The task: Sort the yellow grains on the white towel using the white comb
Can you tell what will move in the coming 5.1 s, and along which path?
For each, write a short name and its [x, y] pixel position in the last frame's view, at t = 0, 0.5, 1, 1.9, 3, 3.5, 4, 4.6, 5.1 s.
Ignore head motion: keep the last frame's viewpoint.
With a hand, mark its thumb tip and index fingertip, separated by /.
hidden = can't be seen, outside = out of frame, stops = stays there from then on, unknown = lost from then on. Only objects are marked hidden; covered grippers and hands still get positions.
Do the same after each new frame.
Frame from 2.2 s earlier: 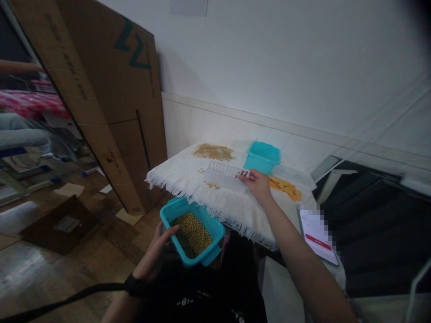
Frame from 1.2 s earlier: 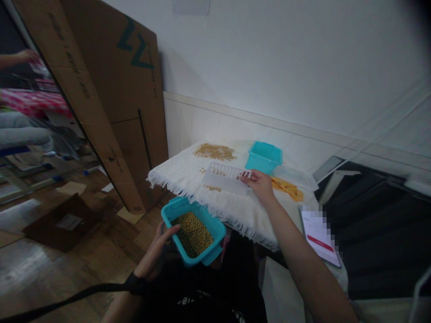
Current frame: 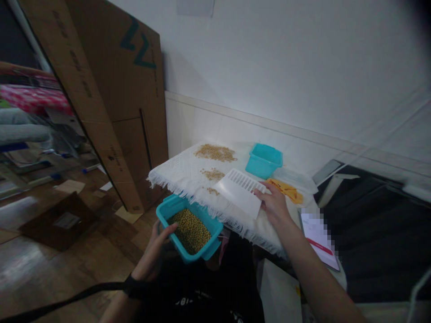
white plastic comb: [241, 192] [241, 195] [239, 202] [237, 195] [230, 189] [226, 191] [238, 176] [233, 179] [233, 181]
left hand: [179, 222]/[171, 215] [179, 221]/[172, 214] [179, 221]/[169, 214] [177, 220]/[167, 215] [174, 219]/[162, 214] [174, 219]/[163, 214] [176, 220]/[168, 214] stops
right hand: [253, 191]/[258, 184] [253, 194]/[258, 187] [251, 200]/[257, 193] [248, 192]/[254, 186] [241, 186]/[248, 180] [239, 186]/[245, 179] [248, 177]/[253, 171] [243, 179]/[248, 172] [243, 180]/[248, 173]

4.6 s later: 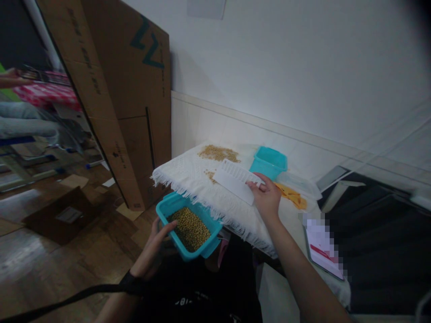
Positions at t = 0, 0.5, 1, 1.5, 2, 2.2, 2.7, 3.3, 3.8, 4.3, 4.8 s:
white plastic comb: [238, 180] [237, 182] [236, 182] [236, 184] [231, 183] [228, 184] [226, 186] [218, 197] [242, 186] [240, 187] [231, 184]
right hand: [248, 181]/[252, 174] [248, 182]/[252, 175] [248, 183]/[251, 176] [249, 185]/[252, 178] [241, 183]/[244, 176] [240, 183]/[242, 176] [237, 185]/[239, 178] [235, 195]/[237, 186] [256, 188]/[259, 182] [254, 190]/[258, 184] [244, 184]/[246, 177]

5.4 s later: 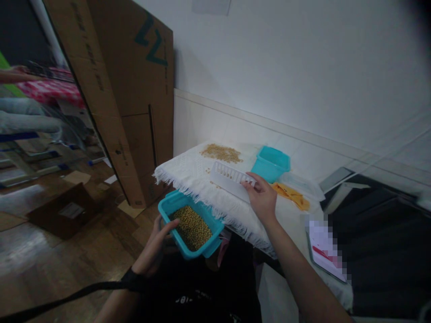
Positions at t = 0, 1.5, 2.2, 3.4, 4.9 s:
white plastic comb: [231, 181] [241, 187] [239, 188] [229, 189] [221, 195]
right hand: [244, 181]/[245, 175] [255, 188]/[260, 181] [252, 190]/[257, 183] [243, 191]/[245, 184] [239, 195]/[240, 189]

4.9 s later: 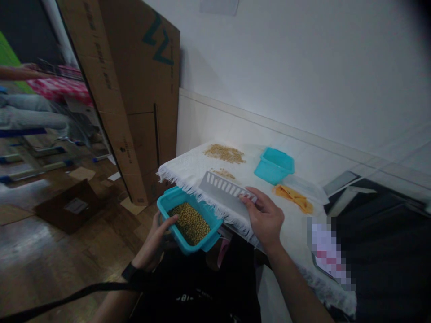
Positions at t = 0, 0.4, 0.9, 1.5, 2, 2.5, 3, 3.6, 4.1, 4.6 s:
white plastic comb: [225, 195] [226, 182] [248, 180] [252, 175] [249, 176] [248, 179] [250, 182] [252, 188] [253, 189] [254, 191]
left hand: [179, 214]/[168, 207] [180, 214]/[168, 208] [181, 214]/[170, 208] [184, 216]/[173, 208] [184, 216]/[176, 209] stops
right hand: [243, 196]/[244, 189] [241, 179]/[245, 172] [261, 178]/[267, 171] [263, 174]/[268, 171] [260, 176]/[265, 172] [260, 179]/[266, 175] [264, 183]/[270, 179] [267, 188]/[273, 183] [269, 190]/[274, 186] [270, 192]/[276, 187]

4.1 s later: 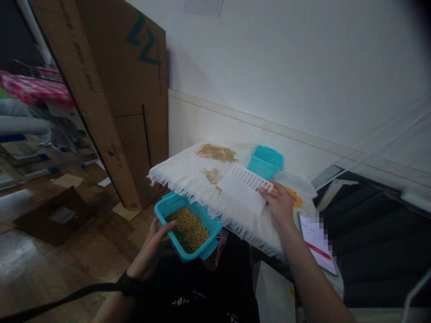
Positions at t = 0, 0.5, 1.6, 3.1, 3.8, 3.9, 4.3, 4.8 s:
white plastic comb: [244, 188] [245, 189] [236, 190] [235, 184] [234, 184] [233, 183] [233, 182] [226, 187]
small scatter of yellow grains: [213, 177] [213, 177] [213, 177] [213, 177] [213, 177] [213, 177] [213, 177] [204, 177]
right hand: [259, 188]/[264, 183] [260, 189]/[266, 185] [251, 189]/[256, 184] [248, 183]/[254, 178] [246, 183]/[252, 178] [246, 182]/[252, 177] [245, 181]/[251, 176] [239, 183]/[244, 178]

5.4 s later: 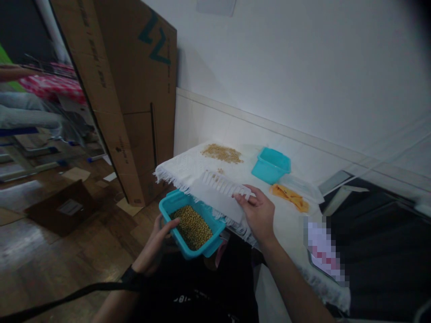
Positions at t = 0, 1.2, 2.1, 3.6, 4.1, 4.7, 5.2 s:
white plastic comb: [220, 194] [229, 177] [226, 178] [221, 176] [222, 178] [218, 175] [208, 180]
teal tub of yellow grains: [192, 224] [192, 224] [190, 223] [188, 221] [187, 221] [184, 220] [183, 218]
small scatter of yellow grains: [219, 174] [206, 181] [206, 181] [206, 181] [206, 181] [203, 182] [210, 175]
left hand: [180, 216]/[169, 210] [181, 215]/[173, 210] [179, 215]/[167, 210] [176, 214]/[165, 209] [176, 214]/[164, 209] [173, 213]/[163, 206] [172, 210]/[162, 204]
right hand: [236, 193]/[240, 187] [240, 176]/[244, 171] [237, 178]/[241, 172] [232, 177]/[237, 173] [234, 177]/[239, 173] [227, 177]/[231, 172] [219, 188]/[217, 183]

